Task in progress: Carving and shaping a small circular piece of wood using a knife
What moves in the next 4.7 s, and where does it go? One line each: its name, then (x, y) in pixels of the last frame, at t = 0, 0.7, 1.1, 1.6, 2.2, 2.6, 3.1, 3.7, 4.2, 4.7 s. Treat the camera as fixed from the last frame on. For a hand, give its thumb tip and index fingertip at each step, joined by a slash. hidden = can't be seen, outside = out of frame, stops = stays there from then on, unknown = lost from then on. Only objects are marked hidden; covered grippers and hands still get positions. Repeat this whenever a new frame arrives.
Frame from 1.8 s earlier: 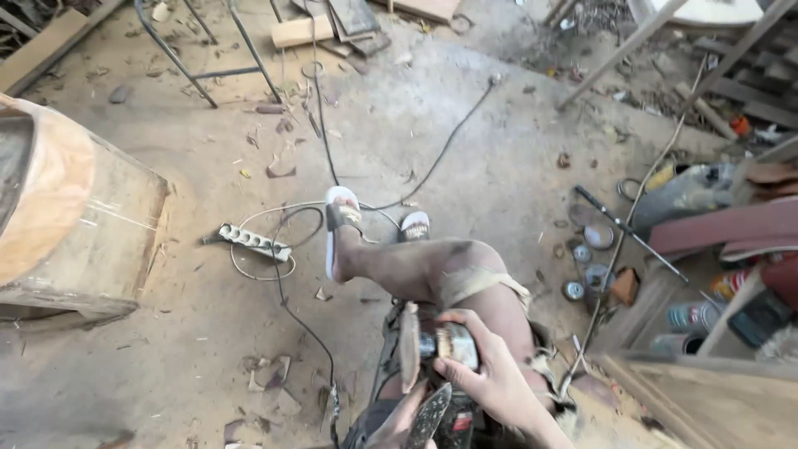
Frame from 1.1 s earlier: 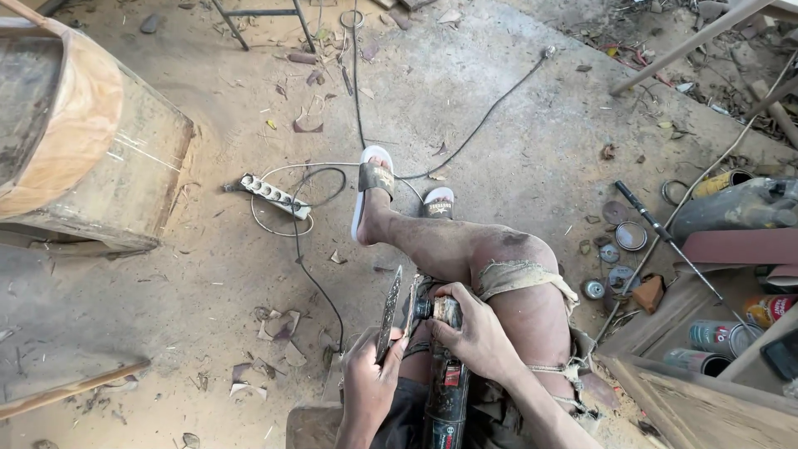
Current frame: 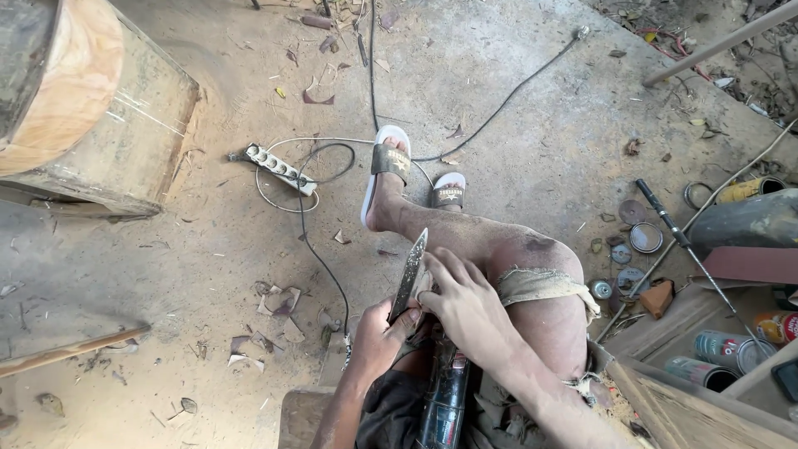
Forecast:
pointed metal knife: (408, 281) (397, 276) (403, 292) (399, 306) (400, 327) (405, 334) (410, 335) (412, 311) (376, 304) (411, 268)
left hand: (419, 315)/(418, 309) (396, 320)/(393, 301) (410, 327)/(391, 293) (394, 363)/(381, 323) (401, 381)/(382, 332) (409, 385)/(388, 339) (417, 384)/(396, 334) (417, 352)/(399, 307) (404, 344)/(401, 333) (424, 311)/(422, 314)
right hand: (440, 306)/(426, 295) (426, 310)/(421, 303) (421, 311)/(418, 303) (425, 314)/(416, 295) (420, 317)/(415, 303) (420, 319)/(415, 307) (420, 313)/(418, 303) (421, 312)/(419, 302) (425, 303)/(421, 296) (425, 299)/(423, 298)

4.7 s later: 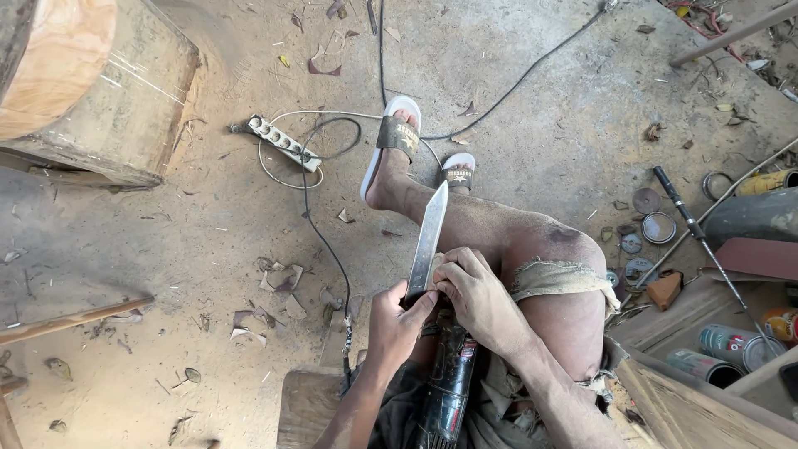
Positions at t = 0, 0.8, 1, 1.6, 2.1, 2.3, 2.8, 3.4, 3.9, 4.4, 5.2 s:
pointed metal knife: (425, 252) (375, 263) (419, 252) (432, 255) (464, 250) (474, 261) (465, 304) (430, 300) (430, 269) (424, 265) (436, 264)
black angle grinder with round disc: (451, 368) (451, 367) (451, 366) (444, 370) (451, 369) (449, 373) (441, 386) (451, 386) stops
left hand: (436, 297)/(433, 300) (394, 287)/(399, 297) (416, 289)/(424, 306) (435, 296)/(418, 255) (441, 289)/(443, 259) (436, 297)/(446, 265) (420, 326)/(437, 291) (415, 344)/(411, 331) (433, 315)/(432, 314) (434, 315)/(429, 313) (432, 306)/(430, 314)
right hand: (438, 285)/(436, 284) (449, 286)/(448, 290) (445, 291)/(444, 292) (434, 298)/(436, 279) (449, 307)/(445, 280) (439, 317)/(432, 291) (410, 330)/(416, 312) (455, 316)/(456, 309) (445, 316)/(450, 306) (438, 305)/(429, 300) (437, 297)/(433, 305)

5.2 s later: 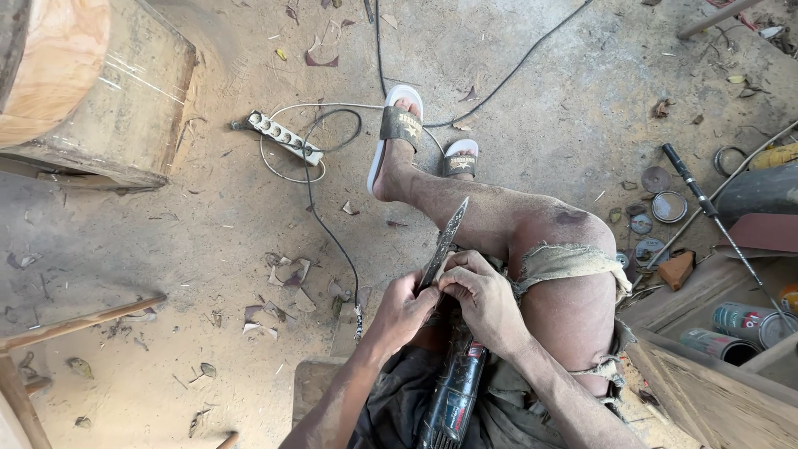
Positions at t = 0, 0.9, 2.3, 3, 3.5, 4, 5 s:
pointed metal knife: (441, 249) (434, 249) (442, 269) (440, 241) (427, 237) (459, 255) (373, 281)
black angle grinder with round disc: (458, 372) (459, 362) (458, 366) (458, 367) (454, 362) (470, 363) (429, 362)
left hand: (438, 291)/(436, 300) (423, 295)/(418, 288) (436, 312)/(432, 309) (443, 286)/(439, 289) (431, 288)/(432, 292) (455, 305)/(454, 302) (409, 328)/(393, 308)
right hand: (443, 283)/(439, 291) (458, 287)/(443, 264) (452, 281)/(448, 275) (448, 276)/(449, 278) (450, 272)/(451, 249) (487, 293)/(481, 262) (435, 290)/(412, 269)

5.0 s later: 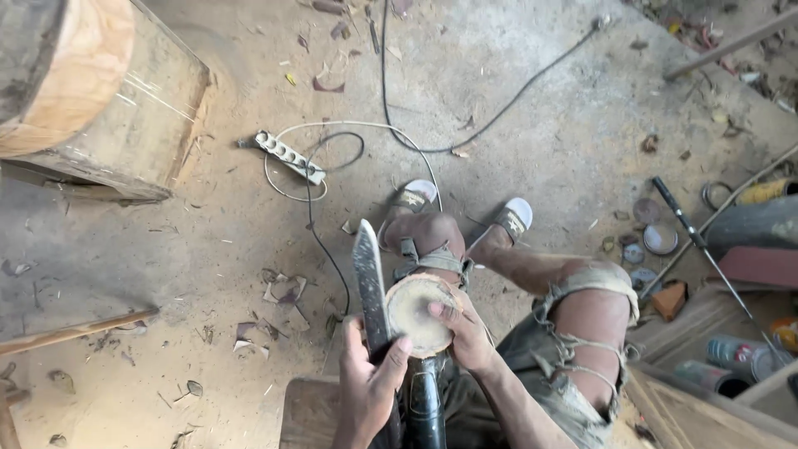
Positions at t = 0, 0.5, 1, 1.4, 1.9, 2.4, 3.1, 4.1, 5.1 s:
pointed metal knife: (372, 293) (369, 267) (379, 272) (385, 280) (373, 291) (373, 287) (369, 276) (384, 307) (372, 282)
black angle grinder with round disc: (424, 377) (417, 370) (420, 368) (420, 370) (414, 373) (415, 373) (419, 370) (407, 379) (418, 367)
left hand: (405, 341)/(390, 321) (369, 315)/(372, 309) (377, 311)/(380, 307) (385, 318)/(375, 313) (369, 335)/(375, 336) (374, 320)/(365, 320) (366, 307)/(370, 316) (379, 353)/(391, 356) (390, 317)/(387, 324)
right hand: (432, 305)/(410, 283) (425, 338)/(405, 278) (405, 323)/(402, 267) (406, 332)/(410, 267) (394, 326)/(391, 287) (397, 323)/(392, 283) (400, 321)/(397, 271) (398, 319)/(393, 282) (402, 326)/(404, 267)

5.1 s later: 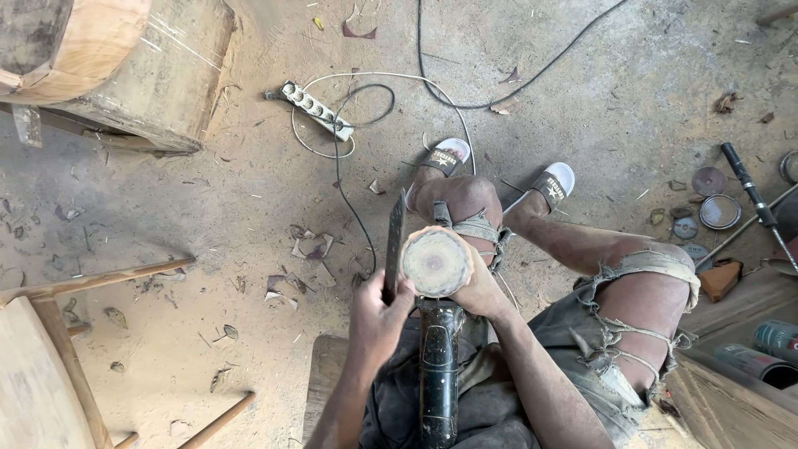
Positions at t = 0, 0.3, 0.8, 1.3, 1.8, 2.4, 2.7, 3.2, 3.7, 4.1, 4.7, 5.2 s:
pointed metal knife: (394, 249) (376, 246) (420, 281) (402, 229) (441, 210) (444, 214) (444, 214) (444, 212) (444, 215) (471, 264) (433, 207) (441, 208)
black angle grinder with round disc: (438, 337) (435, 338) (439, 337) (447, 338) (450, 340) (454, 340) (453, 336) (454, 338) (450, 339) (444, 330) (447, 337) (448, 337)
left hand: (411, 286)/(409, 292) (400, 280)/(393, 274) (426, 316)/(416, 319) (394, 268)/(404, 292) (419, 237)/(413, 270) (425, 242)/(406, 272) (424, 242)/(406, 271) (425, 242)/(409, 271) (427, 243)/(405, 273) (436, 287)/(430, 301) (412, 240)/(409, 272) (420, 241)/(408, 268)
right hand: (423, 295)/(429, 235) (437, 286)/(424, 251) (433, 302)/(431, 243) (460, 309)/(449, 243) (455, 313)/(457, 243) (455, 308)/(458, 245) (457, 305)/(462, 272) (456, 301)/(464, 260) (450, 305)/(458, 240) (439, 282)/(442, 256) (448, 298)/(456, 237) (449, 300)/(456, 237)

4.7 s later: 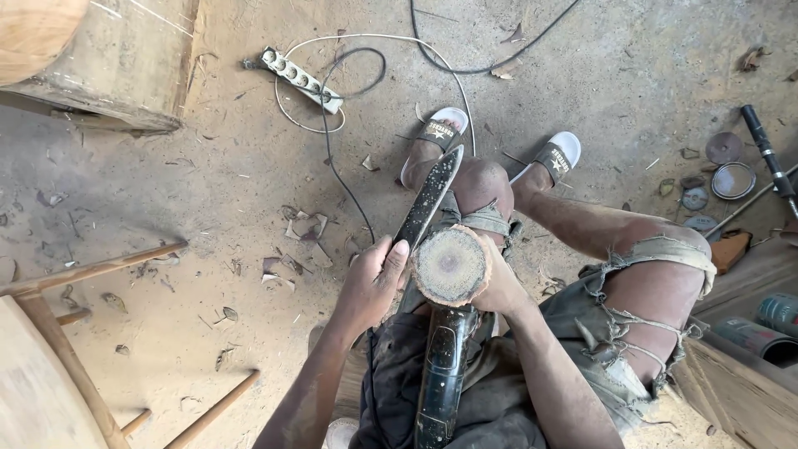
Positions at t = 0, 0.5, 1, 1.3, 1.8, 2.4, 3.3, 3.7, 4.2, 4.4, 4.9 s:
pointed metal knife: (425, 206) (435, 206) (435, 221) (432, 221) (428, 206) (433, 220) (412, 233) (447, 255) (462, 270) (460, 278) (459, 280)
left hand: (403, 245)/(401, 277) (412, 245)/(400, 272) (421, 261)/(398, 284) (421, 274)/(414, 285) (399, 239)/(400, 272) (414, 261)/(401, 287) (408, 283)/(422, 296) (440, 310)/(436, 323) (462, 326)/(455, 345) (463, 333)/(460, 346) (466, 334)/(467, 342)
right hand: (446, 295)/(454, 230) (447, 297)/(454, 231) (437, 287)/(436, 255) (439, 294)/(438, 241) (442, 278)/(443, 237) (450, 289)/(443, 235) (442, 303)/(447, 300) (465, 306)/(469, 300) (475, 305)/(477, 293) stops

